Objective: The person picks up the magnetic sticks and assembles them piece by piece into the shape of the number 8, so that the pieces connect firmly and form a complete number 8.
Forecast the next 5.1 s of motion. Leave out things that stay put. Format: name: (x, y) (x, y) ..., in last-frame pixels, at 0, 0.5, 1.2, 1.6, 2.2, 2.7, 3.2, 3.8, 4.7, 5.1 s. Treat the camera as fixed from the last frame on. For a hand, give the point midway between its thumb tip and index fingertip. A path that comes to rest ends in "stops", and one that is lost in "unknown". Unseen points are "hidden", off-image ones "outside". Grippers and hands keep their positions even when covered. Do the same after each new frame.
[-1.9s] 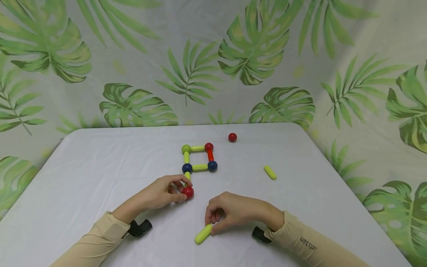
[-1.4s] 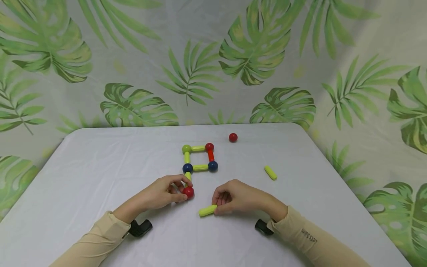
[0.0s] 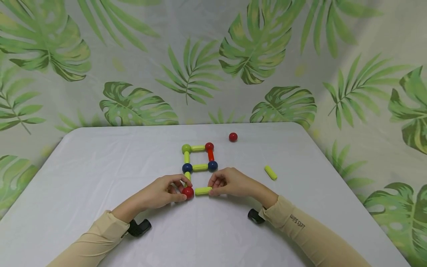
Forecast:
red magnetic ball: (233, 137) (233, 137) (233, 137) (233, 137) (233, 137) (233, 137) (233, 137) (233, 137) (234, 142) (236, 148)
right hand: (213, 191) (213, 191) (213, 191) (213, 191) (220, 166) (232, 138) (238, 135) (236, 137) (235, 142) (237, 148)

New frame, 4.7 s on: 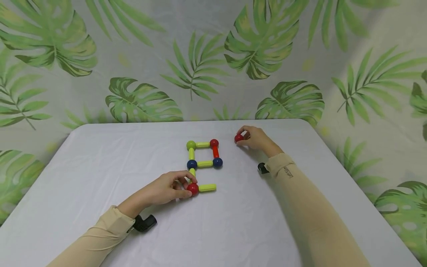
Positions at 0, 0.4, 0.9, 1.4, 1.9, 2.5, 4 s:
red magnetic ball: (239, 139) (241, 145) (241, 156) (239, 167) (232, 177) (226, 185) (222, 186)
left hand: (197, 189) (196, 188) (196, 188) (196, 188) (196, 188) (197, 188) (196, 169)
right hand: (240, 139) (242, 145) (242, 156) (240, 168) (234, 178) (227, 186) (233, 178)

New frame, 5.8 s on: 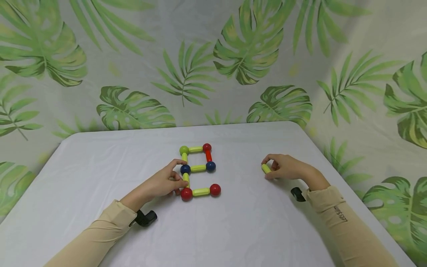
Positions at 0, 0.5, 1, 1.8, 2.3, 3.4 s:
yellow-green magnetic stick: (267, 170) (254, 164) (238, 159) (218, 165) (215, 170) (213, 173)
right hand: (266, 170) (255, 165) (239, 160) (220, 166) (217, 170) (216, 174)

